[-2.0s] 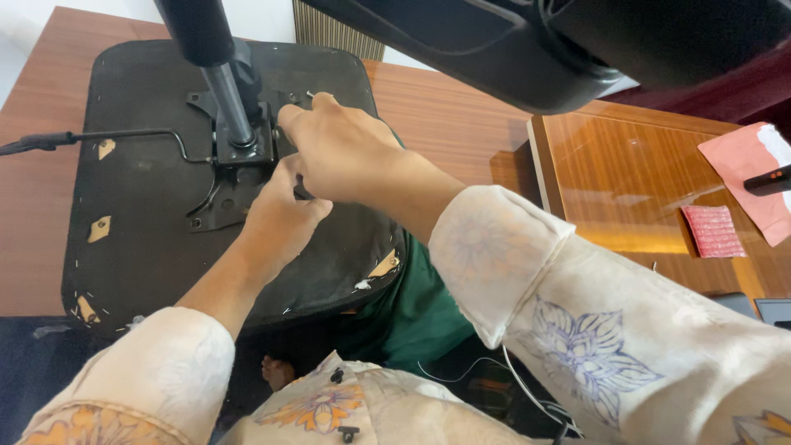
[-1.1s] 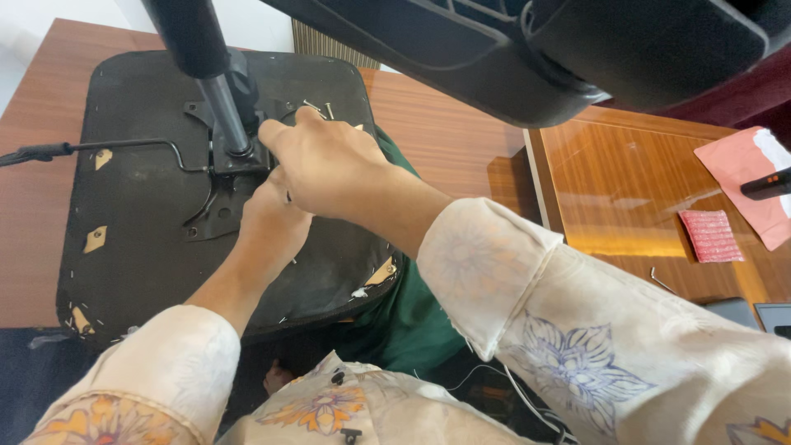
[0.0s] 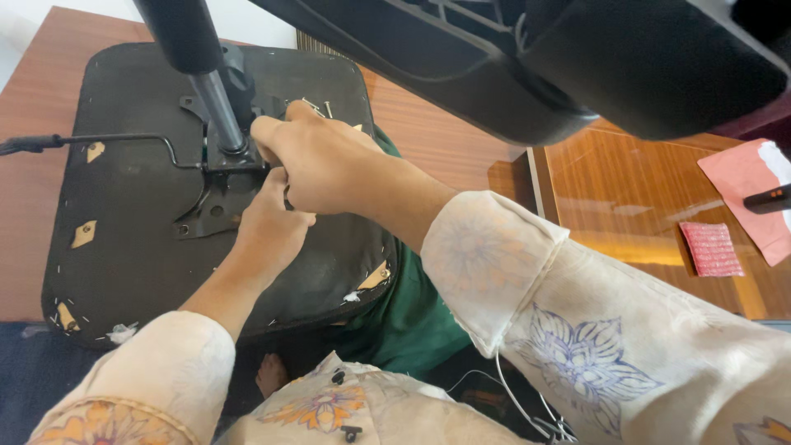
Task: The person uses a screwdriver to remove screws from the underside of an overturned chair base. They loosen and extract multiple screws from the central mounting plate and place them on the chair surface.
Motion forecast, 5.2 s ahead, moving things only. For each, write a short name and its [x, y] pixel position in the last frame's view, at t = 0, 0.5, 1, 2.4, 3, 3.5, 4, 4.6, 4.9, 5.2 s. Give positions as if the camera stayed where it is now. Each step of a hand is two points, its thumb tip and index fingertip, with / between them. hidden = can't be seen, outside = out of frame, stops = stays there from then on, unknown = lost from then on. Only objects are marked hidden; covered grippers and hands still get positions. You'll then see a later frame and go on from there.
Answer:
black-handled screwdriver: [285, 194] hidden hidden hidden [287, 183] [289, 165] [293, 166] [291, 175] [291, 182] [297, 181]
left hand: [311, 213]/[300, 176] [314, 219]/[295, 185] [319, 230]/[301, 186] [309, 235]/[298, 194] [318, 172]/[295, 157] [304, 174]/[302, 149] [308, 181]/[306, 167] [311, 181]/[312, 156] [323, 184]/[319, 176] [315, 187]/[317, 168]
right hand: [293, 184]/[279, 159] [281, 188]/[265, 152] [304, 198]/[283, 154] [300, 200]/[279, 138] [292, 160]/[292, 129] [299, 169]/[299, 130] [304, 176]/[303, 145] [307, 183]/[298, 152] [296, 164]/[307, 148] [306, 183]/[300, 159]

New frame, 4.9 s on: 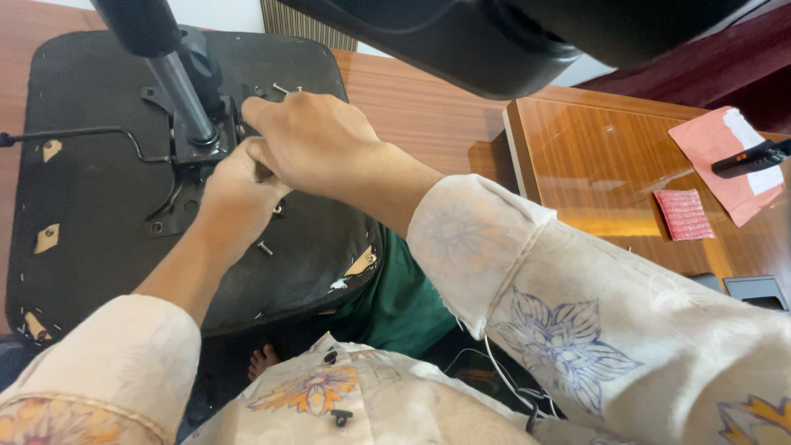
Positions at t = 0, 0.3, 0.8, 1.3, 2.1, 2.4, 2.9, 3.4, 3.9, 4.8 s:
silver screw: [278, 210] [278, 210] [283, 211] hidden hidden hidden hidden [289, 210] stops
left hand: [296, 171]/[291, 163] [288, 175]/[289, 155] [298, 173]/[302, 152] [292, 178]/[291, 165] [293, 178]/[282, 164] [279, 173]/[278, 156] [279, 171]/[280, 160] [283, 173]/[277, 155] [290, 173]/[283, 156] [294, 166]/[287, 143]
right hand: [263, 150]/[274, 134] [275, 170]/[266, 145] [281, 174]/[270, 144] [277, 179]/[265, 143] [259, 151]/[270, 128] [273, 176]/[260, 141] [284, 176]/[262, 138] [275, 179]/[255, 151] [271, 173]/[249, 135] [275, 170]/[252, 121]

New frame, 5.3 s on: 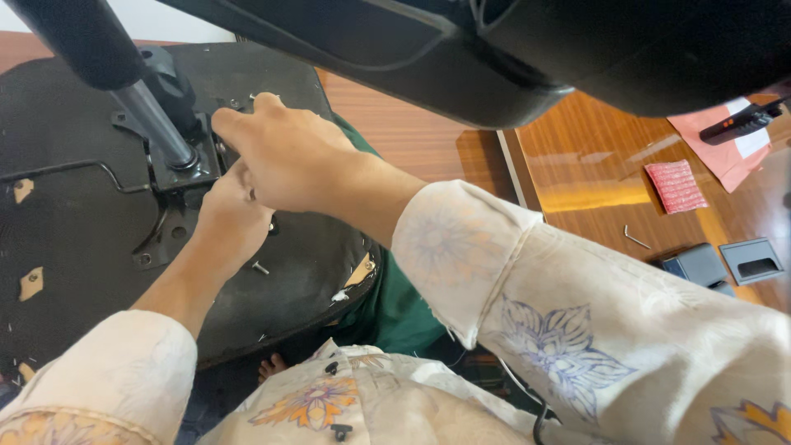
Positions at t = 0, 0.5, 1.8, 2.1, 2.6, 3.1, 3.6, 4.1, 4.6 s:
black-handled screwdriver: [251, 193] [256, 196] hidden hidden [232, 178] [233, 189] [234, 199] [238, 204] hidden
left hand: [278, 184]/[274, 155] [286, 190]/[283, 173] [287, 189]/[273, 172] [282, 186]/[277, 170] [262, 173]/[244, 163] [253, 194]/[252, 187] [261, 192]/[254, 186] [265, 192]/[262, 182] [253, 207]/[256, 195]
right hand: [258, 186]/[236, 137] [262, 185]/[243, 135] [250, 176]/[248, 149] [264, 183]/[236, 144] [245, 175]/[216, 141] [231, 187]/[210, 160] [237, 195]/[231, 172] [233, 194]/[222, 168] [223, 204]/[202, 170]

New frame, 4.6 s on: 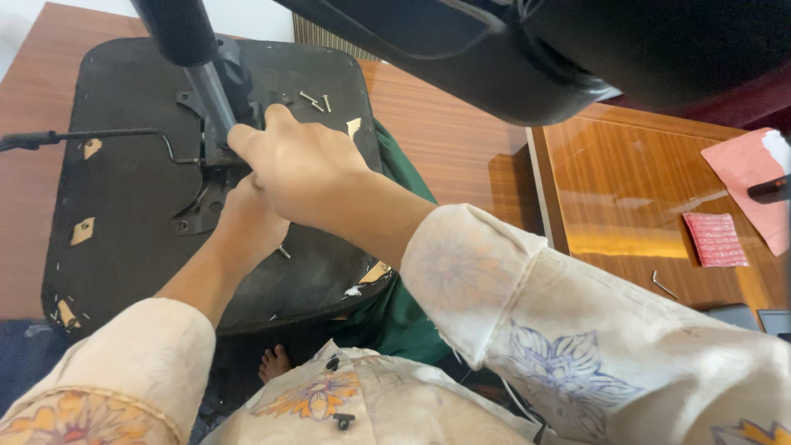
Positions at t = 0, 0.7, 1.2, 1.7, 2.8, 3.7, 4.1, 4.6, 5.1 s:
left hand: [287, 193]/[291, 182] [291, 191]/[292, 173] [300, 192]/[296, 176] [300, 204]/[298, 177] [309, 197]/[301, 176] [300, 233]/[284, 191] stops
right hand: [264, 185]/[249, 151] [275, 189]/[255, 149] [278, 188]/[262, 155] [290, 196]/[268, 158] [294, 191]/[266, 149] [293, 208]/[267, 157] [268, 191]/[264, 158] [294, 190]/[283, 158] [297, 198]/[278, 153]

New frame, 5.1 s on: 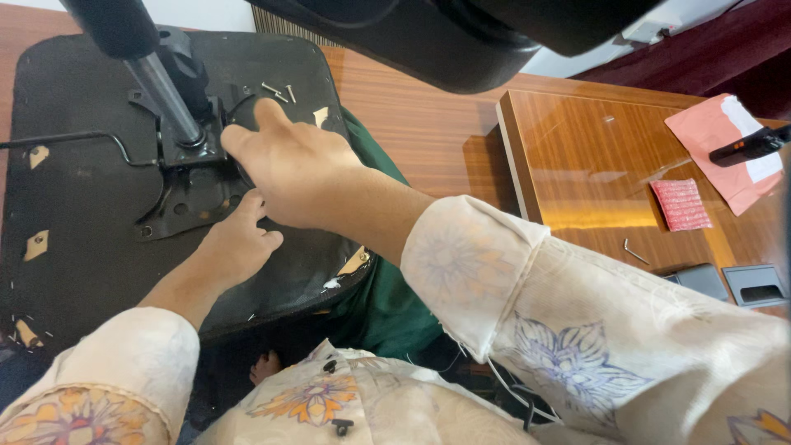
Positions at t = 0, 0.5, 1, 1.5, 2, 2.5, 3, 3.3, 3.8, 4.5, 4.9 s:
black-handled screwdriver: hidden [262, 205] [243, 187] [249, 188] [254, 194] [260, 195] stops
left hand: [278, 235]/[264, 191] [288, 211]/[270, 179] [268, 182]/[261, 173] [271, 182]/[265, 168] [272, 183]/[262, 167] [286, 188]/[275, 168] [276, 195]/[273, 167] [281, 195]/[277, 175] [282, 195]/[275, 164] [270, 195]/[269, 161] [269, 196]/[277, 182]
right hand: [276, 200]/[251, 154] [246, 182]/[250, 145] [258, 184]/[246, 150] [271, 195]/[253, 164] [261, 179]/[268, 161] [256, 172]/[272, 158] [265, 187]/[264, 158] [273, 201]/[252, 165] [266, 196]/[253, 160] [268, 202]/[249, 161] [257, 182]/[255, 147]

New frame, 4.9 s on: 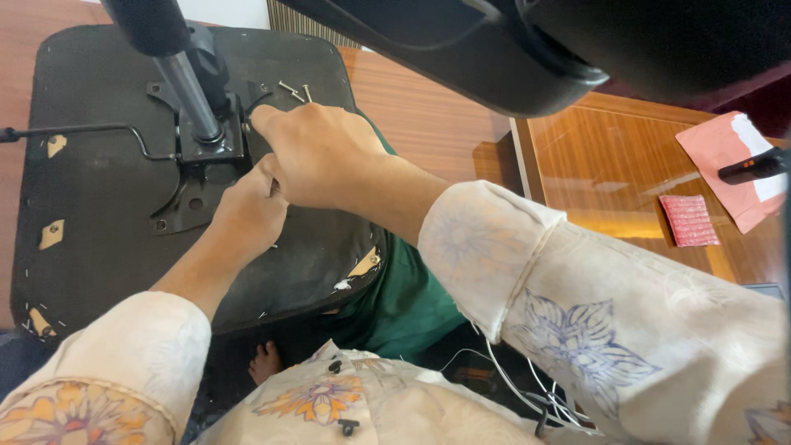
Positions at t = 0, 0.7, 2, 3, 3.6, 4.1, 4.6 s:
black-handled screwdriver: [274, 187] [275, 186] [273, 184] [298, 132] [316, 155] [347, 181] [320, 192]
silver screw: hidden hidden hidden [281, 202] [293, 180] stops
left hand: [283, 184]/[291, 171] [281, 181]/[289, 158] [292, 198]/[279, 173] [273, 258]/[273, 220] [226, 236]/[210, 204] [211, 240]/[186, 215] [216, 240]/[207, 220]
right hand: [274, 168]/[274, 134] [276, 176]/[281, 141] [276, 164]/[278, 123] [284, 136]/[298, 107] [314, 131]/[338, 109] [366, 170]/[379, 180] [344, 189]/[354, 199]

